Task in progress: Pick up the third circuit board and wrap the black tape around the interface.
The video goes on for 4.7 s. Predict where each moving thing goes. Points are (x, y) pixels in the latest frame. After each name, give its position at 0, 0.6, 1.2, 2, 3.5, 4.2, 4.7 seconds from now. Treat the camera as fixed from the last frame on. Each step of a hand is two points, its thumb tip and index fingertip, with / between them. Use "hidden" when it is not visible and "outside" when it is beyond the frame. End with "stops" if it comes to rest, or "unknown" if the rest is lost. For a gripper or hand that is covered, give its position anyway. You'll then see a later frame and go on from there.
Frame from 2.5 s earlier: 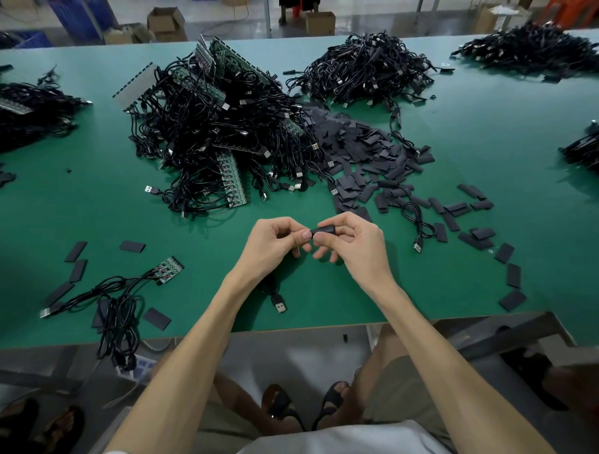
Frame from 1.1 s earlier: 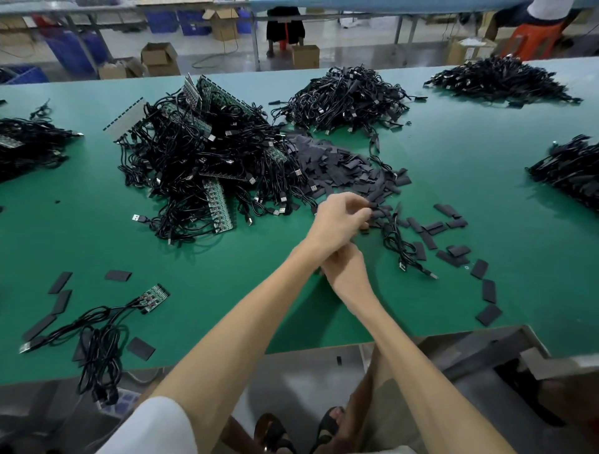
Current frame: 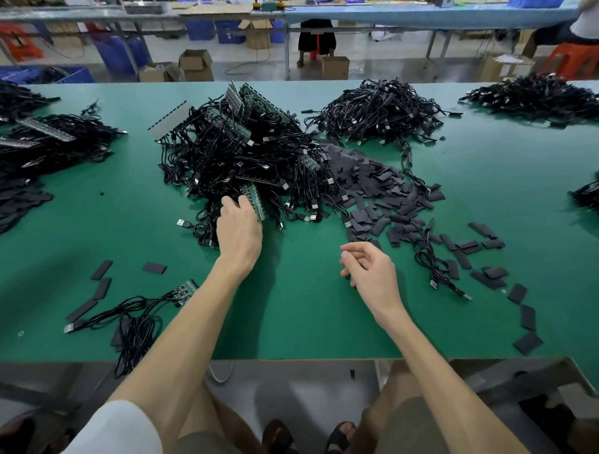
black USB cable with small circuit board: (143, 335) (143, 335) (209, 293) (318, 304) (322, 307) (318, 287) (338, 297)
black USB cable with small circuit board: (130, 339) (130, 339) (202, 297) (300, 294) (302, 302) (294, 296) (254, 287)
black USB cable with small circuit board: (126, 307) (126, 307) (177, 306) (286, 289) (278, 288) (269, 264) (238, 267)
left hand: (249, 223)/(244, 212) (257, 269)/(230, 260) (253, 272)/(241, 266) (332, 248)/(334, 246) (333, 243)/(333, 246) (344, 220)/(348, 225) (330, 237)/(325, 245)
right hand: (346, 255)/(342, 251) (346, 257)/(342, 252) (345, 259)/(340, 254) (340, 255)/(338, 257) (347, 250)/(344, 263) (348, 253)/(341, 241) (358, 248)/(368, 232)

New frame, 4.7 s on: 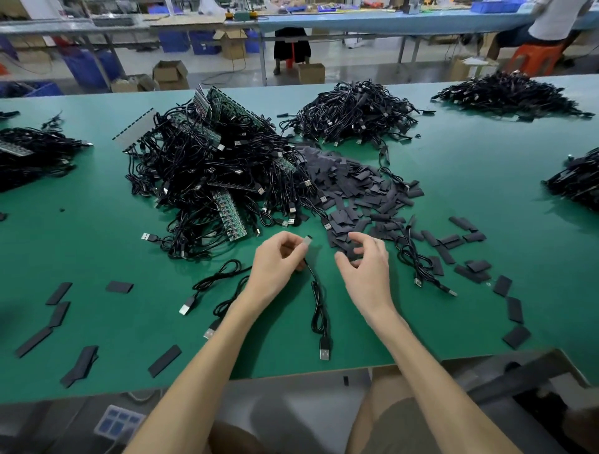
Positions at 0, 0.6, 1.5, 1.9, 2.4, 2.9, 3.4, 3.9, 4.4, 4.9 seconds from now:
black USB cable with small circuit board: (318, 304) (320, 306) (299, 312) (293, 316) (289, 316) (288, 318) (287, 318) (285, 320) (287, 313) (283, 311)
black tape sleeve: (354, 251) (364, 249) (321, 253) (324, 251) (335, 250) (327, 255) stops
right hand: (339, 250)/(348, 233) (363, 238)/(358, 241) (316, 258)/(320, 251) (317, 255)/(318, 248) (324, 252)/(322, 241) (320, 259)/(316, 250) stops

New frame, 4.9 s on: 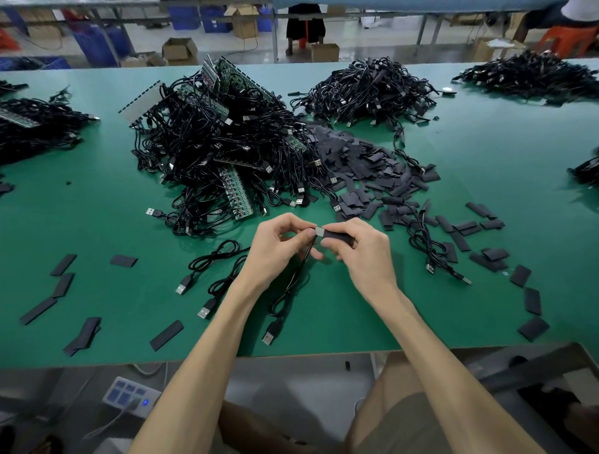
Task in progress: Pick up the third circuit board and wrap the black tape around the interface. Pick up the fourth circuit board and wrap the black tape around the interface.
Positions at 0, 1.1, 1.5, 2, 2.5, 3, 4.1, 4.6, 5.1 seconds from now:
black USB cable with small circuit board: (287, 292) (279, 288) (279, 289) (278, 289) (276, 290) (277, 289) (278, 290) (308, 247) (421, 248)
black tape sleeve: (337, 237) (335, 241) (333, 242) (332, 244) (332, 242) (331, 235) (328, 235) (332, 194) (403, 191)
left hand: (313, 232)/(312, 230) (315, 244)/(314, 242) (317, 247)/(316, 245) (317, 248)/(314, 245) (316, 241)/(315, 240) (316, 238)/(316, 236) (319, 235)/(322, 245) (335, 192)/(339, 207) (397, 196)/(402, 187)
right hand: (324, 241)/(324, 229) (323, 247)/(326, 240) (321, 249)/(327, 242) (318, 253)/(326, 244) (319, 253)/(325, 242) (325, 240)/(332, 229) (336, 229)/(336, 228) (325, 240)/(326, 235) (345, 248)/(327, 239)

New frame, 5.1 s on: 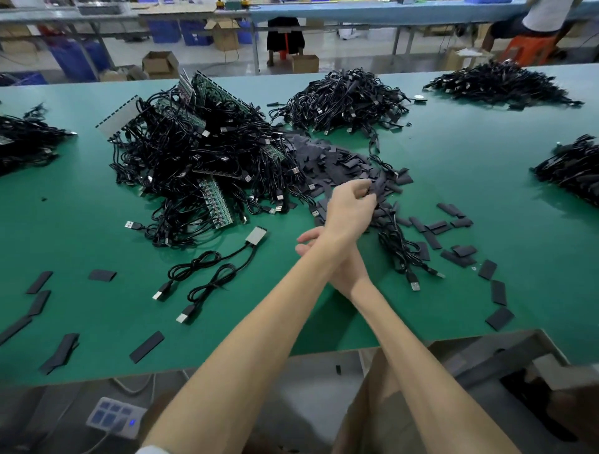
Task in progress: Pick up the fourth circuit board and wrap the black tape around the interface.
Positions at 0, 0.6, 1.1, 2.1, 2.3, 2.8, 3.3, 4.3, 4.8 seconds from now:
black USB cable with small circuit board: (220, 278) (219, 280) (275, 275) (299, 242) (308, 276) (231, 270) (251, 273) stops
black USB cable with small circuit board: (198, 263) (216, 265) (270, 269) (276, 272) (252, 278) (192, 282) stops
black tape sleeve: hidden hidden hidden hidden hidden (341, 234) (349, 234) (318, 228) (317, 231)
left hand: (369, 199)/(374, 191) (287, 236)/(283, 237) (297, 240)/(301, 240) (317, 183)/(318, 183) (332, 229)/(335, 234) (271, 227)/(270, 234) (309, 232)/(309, 243) (307, 232)/(306, 247) (307, 235)/(305, 250)
right hand: (324, 252)/(306, 243) (303, 241)/(302, 238) (305, 242)/(311, 244) (307, 243)/(305, 249) (335, 249)/(314, 244) (334, 237)/(341, 218) (338, 226)/(336, 229) (310, 238)/(311, 230) (311, 237)/(310, 231)

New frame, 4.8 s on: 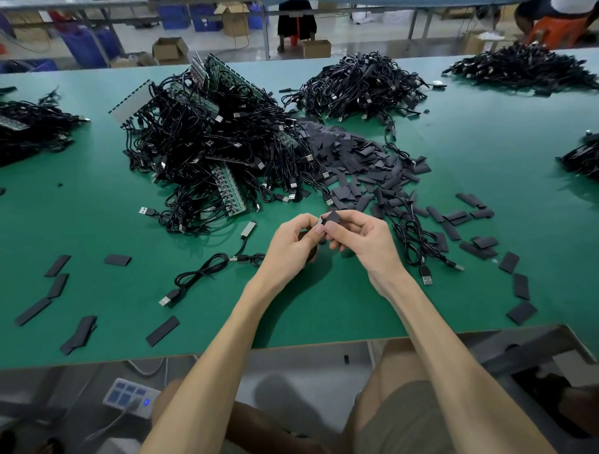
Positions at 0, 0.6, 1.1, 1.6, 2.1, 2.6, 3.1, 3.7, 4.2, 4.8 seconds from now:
black USB cable with small circuit board: (264, 258) (264, 258) (264, 258) (265, 258) (265, 258) (266, 258) (266, 258) (266, 257) (261, 257) (264, 244)
black tape sleeve: (332, 219) (337, 216) (338, 214) (344, 214) (340, 219) (341, 218) (342, 215) (338, 216) (342, 216) (342, 226)
left hand: (322, 224)/(320, 239) (322, 224)/(320, 238) (323, 225)/(324, 240) (330, 232)/(336, 239) (330, 232)/(335, 243) (328, 232)/(336, 239) (329, 230)/(335, 240) (331, 233)/(329, 228) (321, 229)/(316, 231) (300, 240)/(315, 241)
right hand: (327, 226)/(326, 220) (334, 220)/(330, 216) (333, 219)/(334, 221) (344, 211)/(342, 213) (341, 214)/(345, 218) (335, 216)/(339, 218) (335, 218)/(341, 219) (332, 219)/(334, 220) (338, 214)/(341, 219) (327, 226)/(327, 225)

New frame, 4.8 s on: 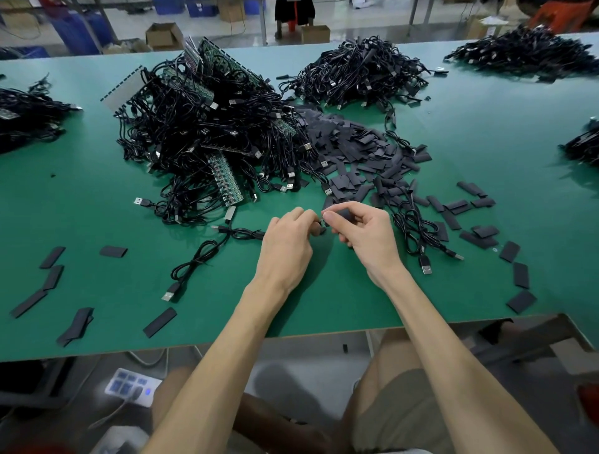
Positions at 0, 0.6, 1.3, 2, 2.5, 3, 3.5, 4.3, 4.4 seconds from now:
black USB cable with small circuit board: (261, 234) (266, 229) (283, 224) (283, 224) (283, 224) (283, 224) (312, 221) (392, 191) (413, 215)
black tape sleeve: (341, 215) (334, 204) (343, 202) (333, 210) (332, 212) (332, 210) (364, 197) (397, 167) (414, 185)
left hand: (298, 230)/(313, 231) (307, 221)/(323, 224) (317, 218)/(316, 212) (319, 219)/(316, 216) (316, 220)/(317, 216) (316, 220)/(317, 215) (323, 220)/(321, 216) (394, 166)/(389, 170) (413, 188)/(401, 196)
right hand: (325, 215)/(325, 215) (330, 211)/(327, 200) (337, 208)/(336, 204) (324, 215)/(324, 211) (325, 216)/(325, 212) (325, 217)/(325, 212) (362, 199)/(354, 195) (325, 227)/(325, 231) (333, 232)/(335, 231)

